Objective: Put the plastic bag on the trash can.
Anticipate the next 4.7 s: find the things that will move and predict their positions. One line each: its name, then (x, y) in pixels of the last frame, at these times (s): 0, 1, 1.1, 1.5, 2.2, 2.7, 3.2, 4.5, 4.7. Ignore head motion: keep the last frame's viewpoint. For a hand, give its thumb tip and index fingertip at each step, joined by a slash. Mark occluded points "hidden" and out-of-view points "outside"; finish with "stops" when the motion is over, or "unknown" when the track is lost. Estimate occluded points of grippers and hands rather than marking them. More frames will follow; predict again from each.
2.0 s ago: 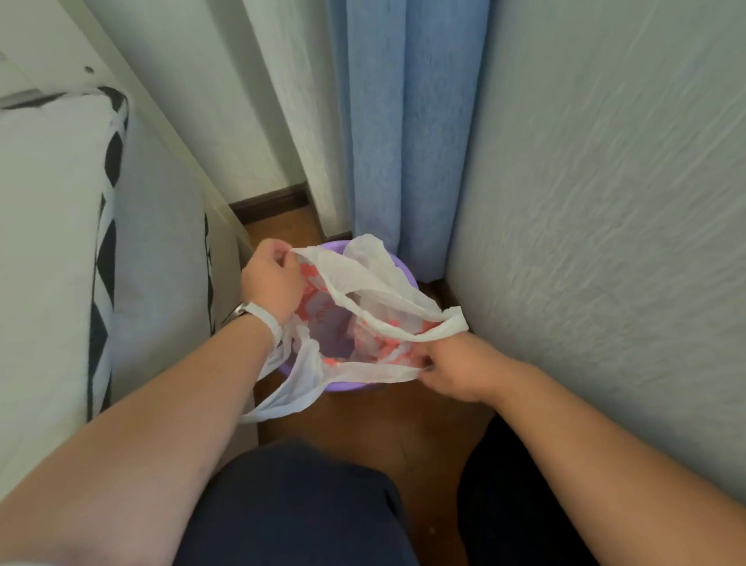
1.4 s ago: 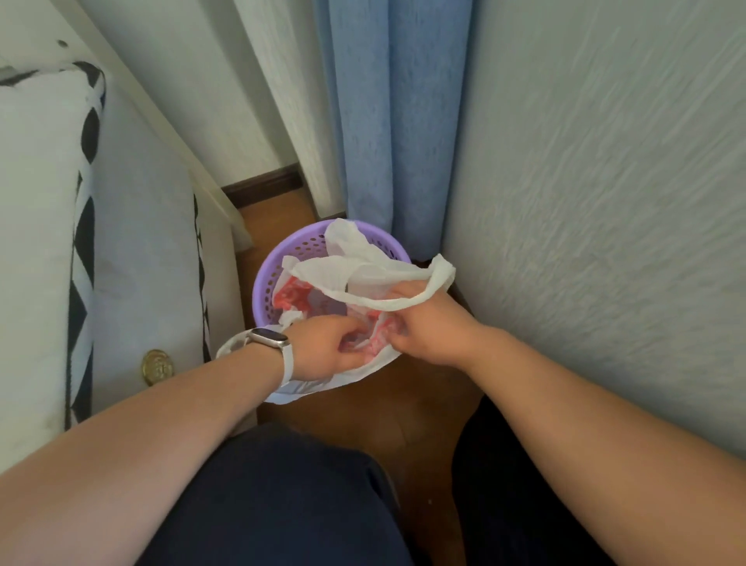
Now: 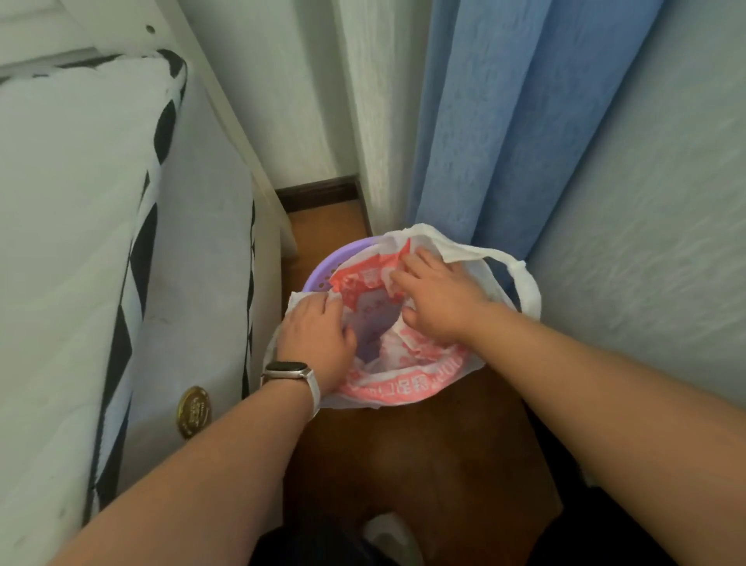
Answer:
white plastic bag with red print: (390, 327) (422, 375) (425, 375) (423, 383) (422, 383) (424, 390) (423, 390) (424, 394) (421, 397)
purple perforated trash can: (379, 321) (423, 372) (425, 374) (422, 376) (421, 379) (425, 382) (424, 384) (422, 386) (421, 391)
left hand: (346, 323)/(342, 304) (361, 337)/(353, 292) (371, 329)/(356, 288) (367, 280)/(372, 284) (354, 278)/(351, 292) (354, 296)/(348, 319) (346, 297)/(344, 308) (386, 321)/(393, 295) (384, 314)/(389, 283)
right hand: (403, 306)/(388, 265) (479, 360)/(490, 311) (468, 345)/(487, 284) (452, 299)/(448, 283) (470, 285)/(468, 289) (472, 280)/(471, 285) (455, 290)/(456, 296) (430, 313)/(421, 299) (432, 308)/(425, 282)

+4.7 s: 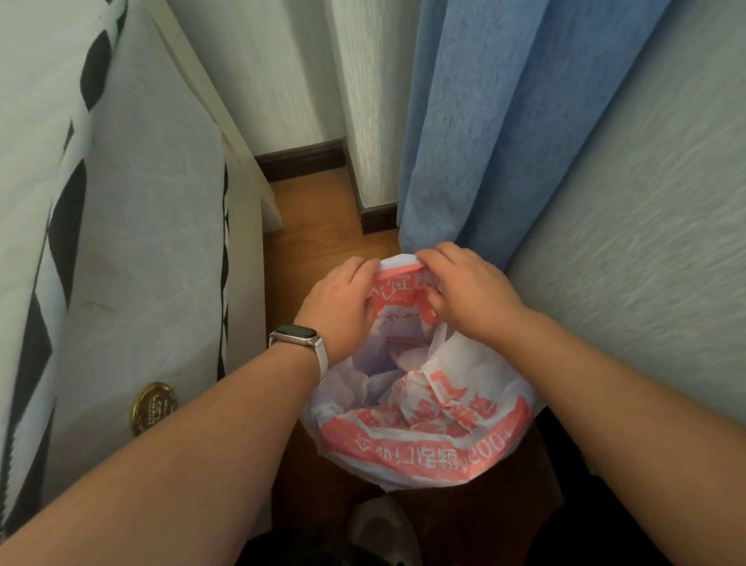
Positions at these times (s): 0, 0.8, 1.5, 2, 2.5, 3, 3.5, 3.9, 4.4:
white plastic bag with red print: (415, 379) (438, 389) (417, 315) (407, 287) (405, 281) (405, 331) (355, 282) (384, 304) (375, 292)
purple perforated trash can: (415, 376) (430, 380) (413, 323) (407, 290) (404, 288) (392, 414) (359, 402) (377, 382) (367, 396)
left hand: (374, 291)/(379, 257) (442, 364)/(435, 344) (442, 423)/(448, 403) (364, 346)/(380, 321) (425, 364)/(422, 350) (377, 268)/(371, 282) (329, 189)/(344, 203) (400, 254)/(388, 183) (385, 214)/(345, 236)
right hand: (427, 284)/(419, 255) (471, 325)/(471, 289) (488, 344)/(495, 312) (455, 354)/(460, 318) (448, 363)/(452, 331) (400, 279)/(412, 241) (359, 197)/(379, 204) (411, 205)/(431, 220) (409, 218)/(414, 221)

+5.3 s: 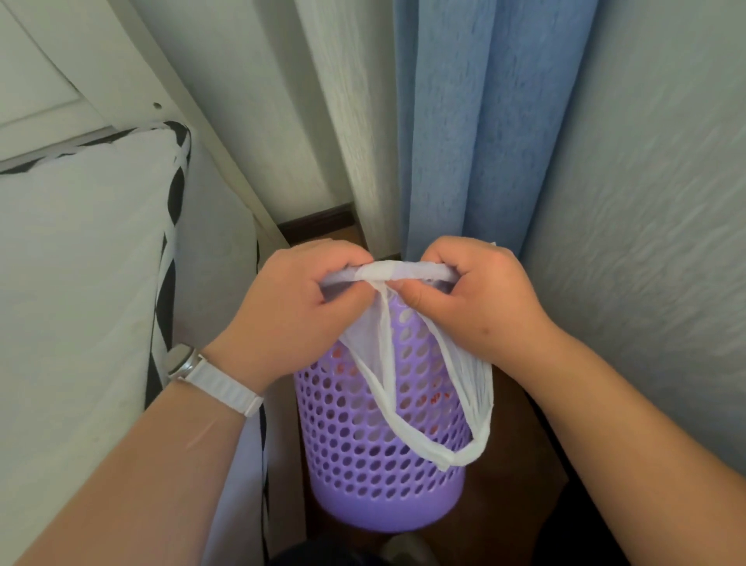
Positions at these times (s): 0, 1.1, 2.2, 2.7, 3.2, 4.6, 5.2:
white plastic bag with red print: (375, 327) (416, 315) (387, 308) (380, 296) (375, 304) (363, 257) (396, 242)
purple perforated trash can: (382, 403) (392, 392) (386, 379) (383, 391) (396, 388) (374, 390) (404, 393)
left hand: (368, 278)/(381, 273) (368, 254)/(371, 238) (380, 261)/(384, 239) (362, 255)/(346, 272) (377, 262)/(375, 246) (383, 248)/(321, 280) (371, 242)/(317, 286)
right hand: (393, 276)/(432, 287) (416, 255)/(447, 269) (406, 254)/(438, 267) (434, 230)/(435, 251) (405, 263)/(430, 273) (403, 270)/(387, 261) (435, 237)/(443, 242)

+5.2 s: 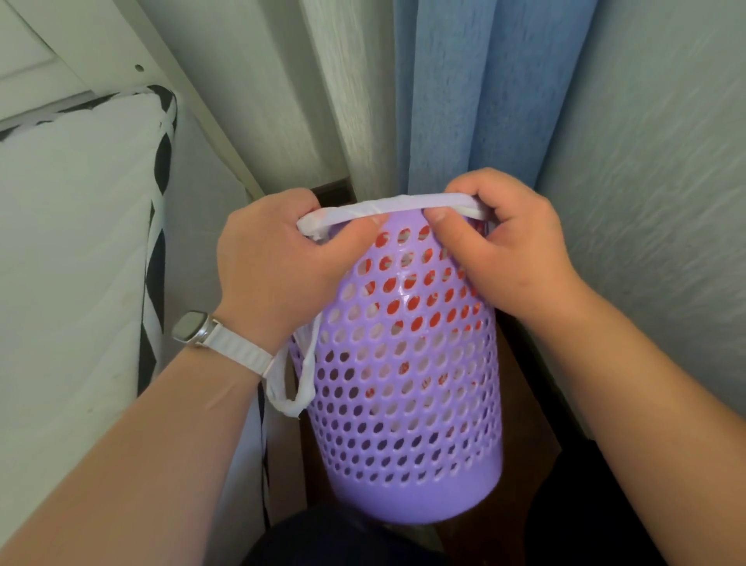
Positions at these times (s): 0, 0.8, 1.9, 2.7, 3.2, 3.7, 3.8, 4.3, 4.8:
white plastic bag with red print: (394, 207) (399, 222) (402, 217) (405, 231) (412, 228) (405, 244) (405, 243) (411, 255) (403, 265)
purple perforated trash can: (402, 362) (393, 345) (397, 348) (387, 353) (406, 339) (397, 358) (400, 354) (412, 353) (383, 352)
left hand: (368, 206)/(311, 252) (346, 218)/(357, 229) (356, 219)/(352, 225) (367, 224)/(371, 222) (374, 225)/(375, 212) (372, 224)/(367, 228) (366, 221)/(362, 229) (380, 228)/(378, 210) (371, 227)/(364, 241)
right hand: (435, 202)/(443, 207) (407, 230)/(425, 210) (424, 224)/(450, 222) (386, 250)/(434, 245) (411, 214)/(458, 229) (416, 227)/(438, 219) (422, 224)/(443, 217) (411, 220)/(449, 229) (410, 228)/(426, 231)

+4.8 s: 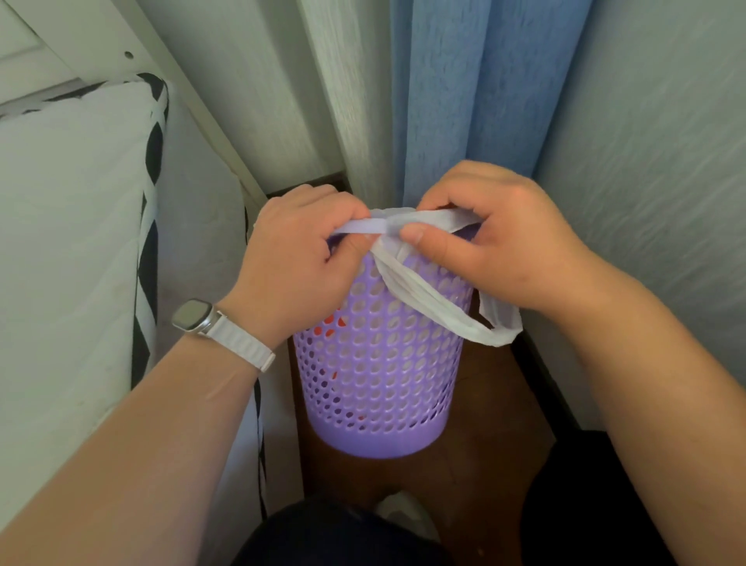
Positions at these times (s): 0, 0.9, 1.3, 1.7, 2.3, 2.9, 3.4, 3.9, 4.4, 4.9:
white plastic bag with red print: (399, 257) (381, 286) (462, 290) (462, 291) (432, 313) (415, 277) (384, 274) (394, 253) (381, 248) (392, 233)
purple perforated trash can: (379, 344) (379, 356) (379, 356) (401, 368) (388, 364) (423, 353) (391, 358) (411, 350) (394, 349) (407, 346)
left hand: (367, 218)/(360, 232) (383, 210)/(382, 215) (379, 224)/(361, 232) (370, 221)/(355, 238) (379, 229)/(368, 236) (375, 236)/(367, 229) (358, 212)/(347, 230) (367, 213)/(369, 204) (352, 206)/(343, 225) (376, 214)/(377, 193)
right hand: (407, 218)/(422, 222) (390, 226)/(423, 236) (430, 202)/(430, 212) (417, 216)/(445, 228) (394, 245)/(413, 235) (422, 210)/(454, 218) (408, 223)/(425, 214) (423, 198)/(450, 210) (410, 216)/(422, 209) (416, 214)/(438, 218)

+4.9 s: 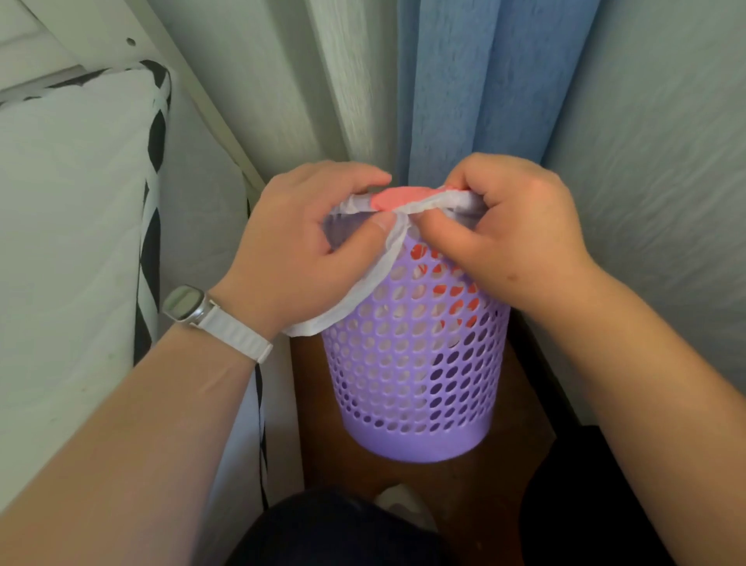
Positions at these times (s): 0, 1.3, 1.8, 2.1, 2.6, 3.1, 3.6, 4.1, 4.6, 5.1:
white plastic bag with red print: (399, 222) (403, 211) (410, 192) (409, 192) (406, 214) (409, 207) (402, 214) (412, 203) (413, 216) (420, 213)
purple perforated trash can: (413, 336) (405, 337) (423, 330) (426, 331) (405, 346) (416, 345) (391, 339) (411, 335) (396, 336) (414, 333)
left hand: (383, 202)/(384, 181) (394, 209)/(392, 196) (354, 192)/(354, 207) (368, 196)/(361, 207) (395, 211)/(373, 221) (380, 205)/(369, 212) (370, 204)/(360, 216) (384, 208)/(377, 190) (364, 194)/(358, 207) (366, 206)/(370, 201)
right hand: (424, 203)/(445, 208) (412, 209)/(426, 209) (444, 179)/(444, 170) (446, 183)/(455, 178) (414, 213)/(420, 180) (441, 191)/(453, 190) (414, 209)/(425, 198) (437, 185)/(452, 192) (424, 200)/(433, 183) (440, 188)/(466, 190)

